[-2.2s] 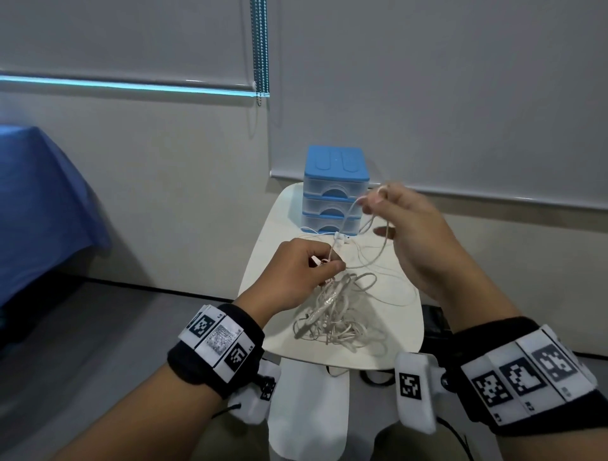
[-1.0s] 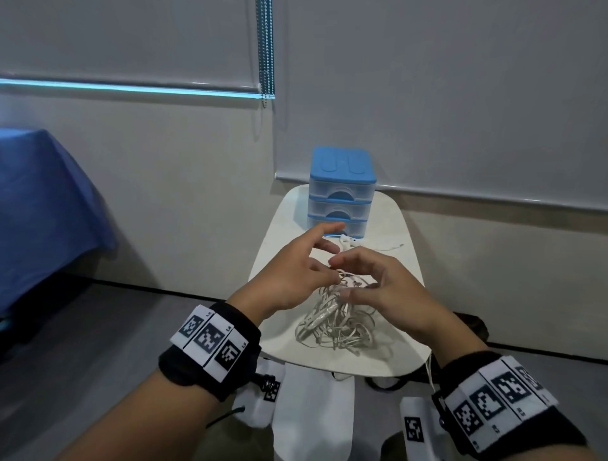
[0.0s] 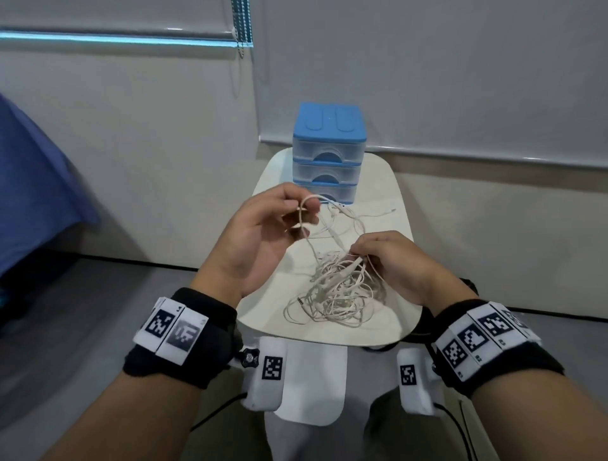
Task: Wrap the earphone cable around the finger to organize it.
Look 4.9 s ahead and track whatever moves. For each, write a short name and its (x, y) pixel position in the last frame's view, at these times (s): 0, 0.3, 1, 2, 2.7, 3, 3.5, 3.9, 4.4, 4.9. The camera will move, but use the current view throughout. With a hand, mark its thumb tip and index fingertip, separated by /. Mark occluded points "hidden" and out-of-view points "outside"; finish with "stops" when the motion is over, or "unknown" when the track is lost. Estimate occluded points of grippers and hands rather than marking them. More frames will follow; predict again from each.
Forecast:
tangled bunch of white earphones: (337, 289) (340, 291) (339, 289) (333, 294) (321, 291) (322, 282) (319, 283) (313, 282) (316, 285) (332, 268)
left hand: (297, 207)/(312, 204) (337, 265)/(342, 255) (321, 251)/(309, 274) (311, 282)/(314, 275) (305, 293)/(313, 283) (316, 260)/(312, 272) (321, 251)/(317, 267) (314, 252)/(321, 252) (312, 251)/(323, 238) (344, 268)/(344, 248)
right hand: (353, 252)/(351, 263) (354, 248)/(349, 263) (363, 124)/(357, 122) (411, 265)/(409, 262) (337, 296)/(342, 298) (357, 254)/(355, 254) (346, 244)/(337, 232) (312, 278)/(331, 295) (320, 302)/(329, 285) (347, 234)/(350, 239)

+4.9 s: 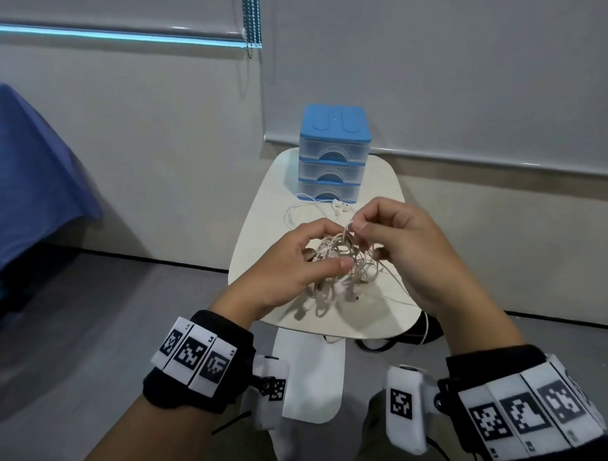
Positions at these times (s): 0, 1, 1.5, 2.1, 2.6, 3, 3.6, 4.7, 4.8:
tangled bunch of white earphones: (337, 261) (320, 266) (314, 255) (315, 252) (304, 240) (291, 239) (296, 251) (310, 263) (312, 263)
left hand: (349, 262)/(349, 243) (331, 235)/(329, 243) (325, 226)/(319, 235) (326, 224)/(339, 227) (319, 211)/(321, 219) (309, 210)/(316, 211) (307, 227)/(311, 209) (300, 263)/(296, 236) (301, 265)/(297, 243)
right hand: (352, 229)/(356, 234) (388, 169)/(406, 197) (387, 160)/(385, 174) (326, 202)/(337, 218) (359, 187)/(376, 198) (368, 162)/(366, 172) (349, 243)/(348, 224) (336, 281)/(335, 279) (340, 276)/(335, 275)

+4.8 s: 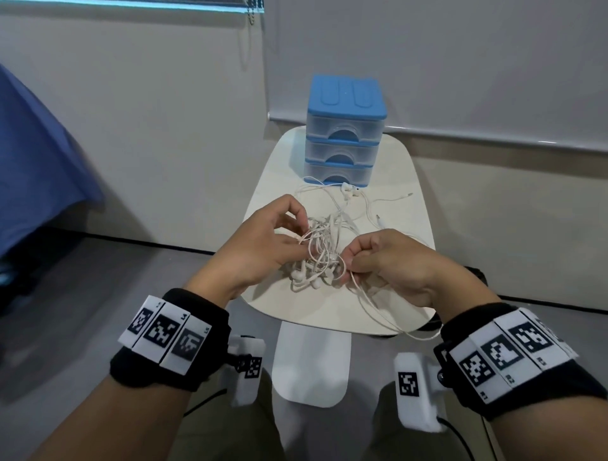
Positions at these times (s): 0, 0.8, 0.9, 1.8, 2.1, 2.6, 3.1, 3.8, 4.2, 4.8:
tangled bunch of white earphones: (320, 253) (324, 248) (324, 249) (321, 241) (322, 252) (320, 246) (323, 251) (325, 256) (325, 257) (333, 258)
left hand: (309, 255)/(304, 231) (339, 219)/(338, 222) (335, 213)/(336, 216) (354, 169)/(355, 202) (340, 97)/(356, 123) (357, 209)/(365, 204) (344, 168)/(360, 186) (335, 192)/(353, 198) (324, 194)/(327, 204) (342, 195)/(346, 202)
right hand: (351, 267)/(346, 266) (348, 207)/(347, 200) (333, 218)/(336, 215) (363, 139)/(353, 117) (325, 209)/(324, 213) (383, 36)/(357, 39) (393, 132)/(377, 124) (424, 93)/(413, 113) (455, 187)/(458, 204) (337, 208)/(350, 217)

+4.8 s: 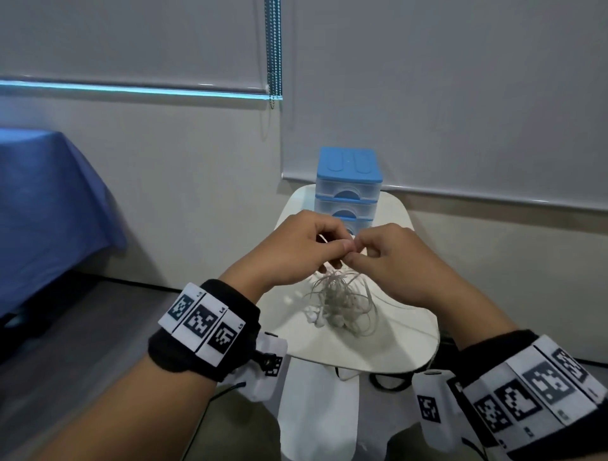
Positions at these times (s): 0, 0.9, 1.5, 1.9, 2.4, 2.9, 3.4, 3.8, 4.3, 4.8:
tangled bunch of white earphones: (340, 299) (331, 318) (337, 325) (334, 328) (338, 325) (337, 312) (333, 311) (339, 307) (341, 291) (343, 304)
left hand: (346, 246)/(350, 252) (333, 304)/(336, 303) (333, 300)/(348, 308) (342, 311)/(348, 310) (342, 308)/(347, 309) (340, 295)/(341, 297) (341, 272)/(335, 275) (347, 274)/(345, 272) (347, 247)/(347, 243) (362, 274)/(364, 260)
right hand: (343, 256)/(354, 265) (354, 307)/(356, 315) (363, 313)/(363, 313) (361, 321)/(361, 319) (360, 311)/(359, 315) (352, 284)/(350, 285) (351, 281)/(358, 299) (350, 275)/(356, 284) (352, 239)/(348, 244) (359, 221)/(362, 235)

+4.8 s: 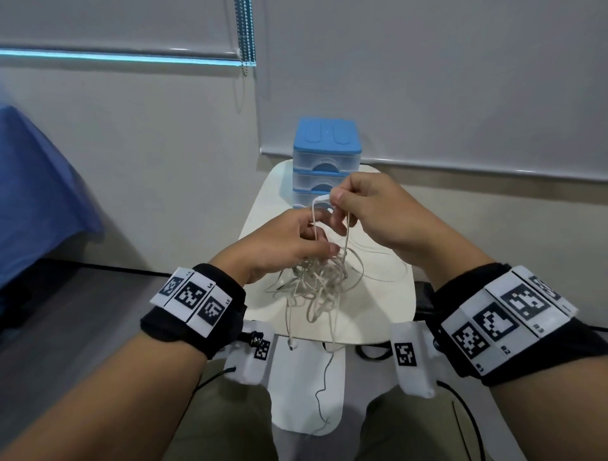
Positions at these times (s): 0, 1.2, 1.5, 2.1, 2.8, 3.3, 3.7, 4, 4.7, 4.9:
tangled bunch of white earphones: (318, 279) (322, 279) (321, 280) (326, 287) stops
left hand: (338, 249)/(340, 234) (346, 238)/(343, 254) (343, 242)/(340, 259) (346, 255)/(340, 265) (349, 251)/(346, 256) (350, 253)/(343, 261) (353, 253)/(341, 263) (349, 261)/(343, 267) (342, 252)/(345, 263) (343, 251)/(344, 262)
right hand: (333, 193)/(337, 208) (365, 248)/(346, 190) (357, 235)/(349, 231) (469, 115)/(438, 114) (346, 236)/(364, 251) (436, 111)/(436, 123) (351, 247)/(357, 251) (446, 126)/(440, 136) (402, 240)/(404, 195) (354, 256)/(352, 203)

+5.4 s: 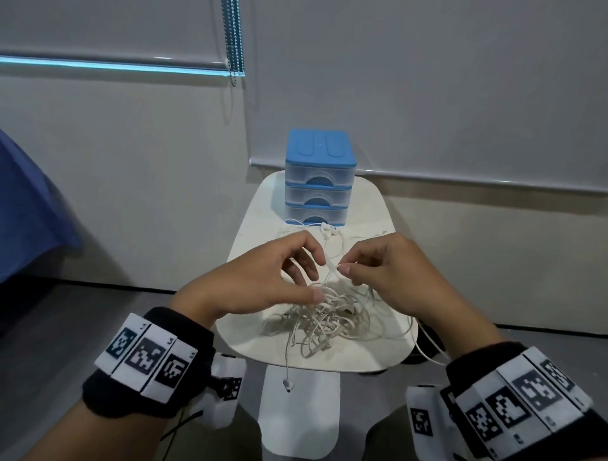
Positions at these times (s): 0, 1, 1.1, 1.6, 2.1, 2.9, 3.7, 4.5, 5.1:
tangled bunch of white earphones: (328, 314) (324, 311) (324, 312) (324, 310) (315, 314) (319, 321) (315, 299) (316, 293) (316, 291)
left hand: (323, 299)/(321, 269) (318, 270)/(330, 274) (319, 268)/(331, 269) (327, 270)/(340, 247) (316, 272)/(329, 259) (318, 286)/(311, 292) (337, 248)/(339, 230) (334, 201)/(347, 185) (332, 175)/(337, 191)
right hand: (340, 268)/(343, 273) (331, 281)/(329, 288) (331, 280)/(330, 286) (331, 261)/(337, 254) (329, 291)/(333, 286) (360, 283)/(347, 275) (336, 256)/(343, 268) (329, 249)/(328, 258) (384, 212)/(360, 182)

